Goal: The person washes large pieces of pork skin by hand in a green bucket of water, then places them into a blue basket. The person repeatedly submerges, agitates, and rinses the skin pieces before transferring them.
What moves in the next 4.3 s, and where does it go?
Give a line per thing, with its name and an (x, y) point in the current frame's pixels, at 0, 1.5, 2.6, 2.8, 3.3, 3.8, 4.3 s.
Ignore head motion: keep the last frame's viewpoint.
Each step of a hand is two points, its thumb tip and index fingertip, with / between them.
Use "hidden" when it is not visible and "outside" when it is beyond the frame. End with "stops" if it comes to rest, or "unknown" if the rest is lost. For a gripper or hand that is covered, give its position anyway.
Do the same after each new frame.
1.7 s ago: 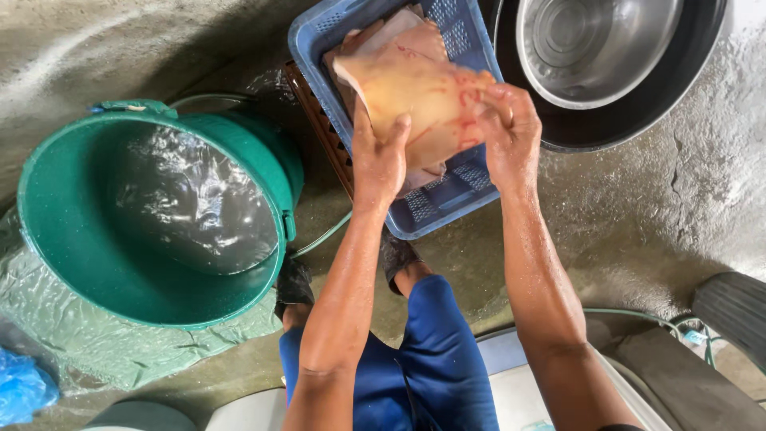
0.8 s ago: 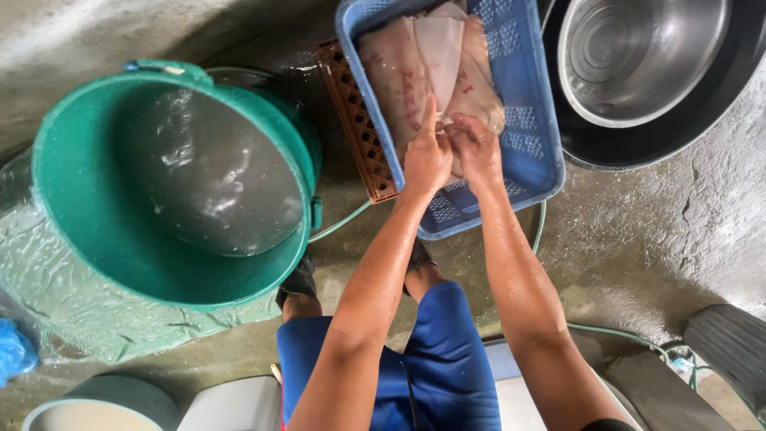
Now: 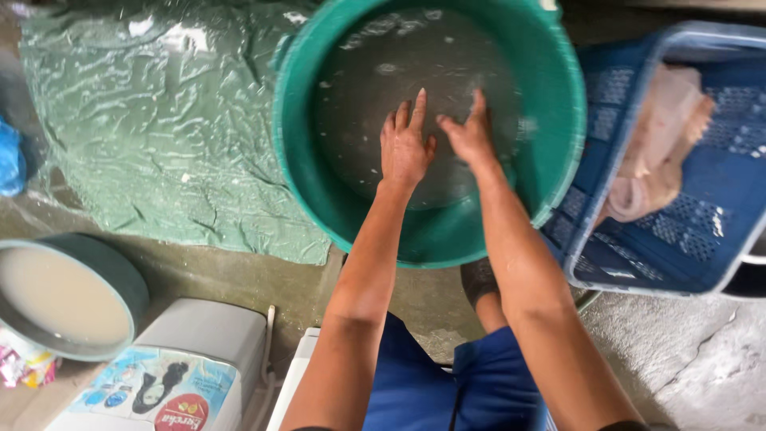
long pork skin piece with red number stamp: hidden (436, 105) (436, 126) (426, 125) (437, 148) (431, 145) (416, 167)
left hand: (432, 138)/(422, 90) (401, 117)/(401, 115) (400, 119)/(400, 117) (393, 120)/(400, 118) (406, 111)/(407, 113) (411, 131)/(410, 137) (406, 147)/(408, 151)
right hand: (443, 119)/(482, 88) (464, 110)/(482, 80) (454, 103)/(453, 110) (459, 83)/(430, 87) (406, 133)/(399, 132) (436, 118)/(441, 124) (377, 78)/(378, 53)

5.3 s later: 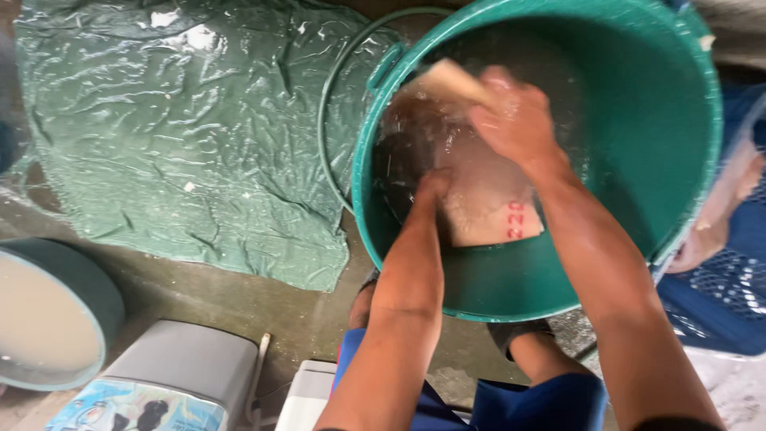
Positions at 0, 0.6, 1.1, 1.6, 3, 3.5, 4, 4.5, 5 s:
long pork skin piece with red number stamp: (479, 174) (482, 145) (487, 162) (492, 161) (482, 151) (524, 236) (491, 146) (477, 142) (485, 136)
left hand: (455, 170)/(455, 172) (431, 146)/(454, 145) (460, 155)/(454, 163) (456, 145)/(455, 153) (456, 149)/(442, 150) (470, 148)/(463, 148) (446, 137)/(457, 148) (460, 147)/(451, 149) (478, 144)/(447, 147)
right hand: (485, 112)/(493, 89) (500, 180)/(562, 122) (494, 174)/(516, 163) (516, 166)/(537, 150) (507, 225)/(499, 213) (626, 353)/(631, 322) (518, 102)/(543, 73) (489, 156)/(522, 130) (503, 153)/(497, 152)

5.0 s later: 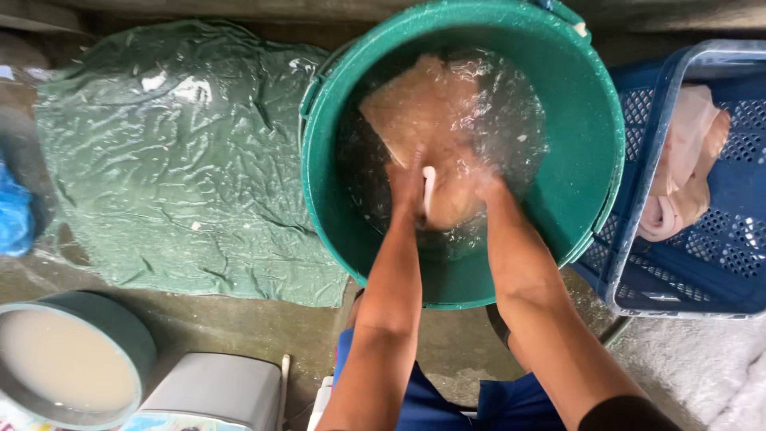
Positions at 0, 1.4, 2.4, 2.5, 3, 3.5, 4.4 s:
long pork skin piece with red number stamp: (431, 138) (743, 230) (765, 73) (710, 75) (622, 72) (633, 77) (676, 150)
left hand: (421, 147)/(401, 157) (702, 242)/(690, 203) (688, 162)/(674, 118) (654, 167)/(647, 123) (587, 146)/(597, 114) (607, 148)/(619, 110) (417, 199)/(388, 159)
right hand: (449, 150)/(450, 149) outside outside (721, 144)/(733, 124) (599, 138)/(625, 109) (612, 139)/(633, 114) (433, 185)/(463, 138)

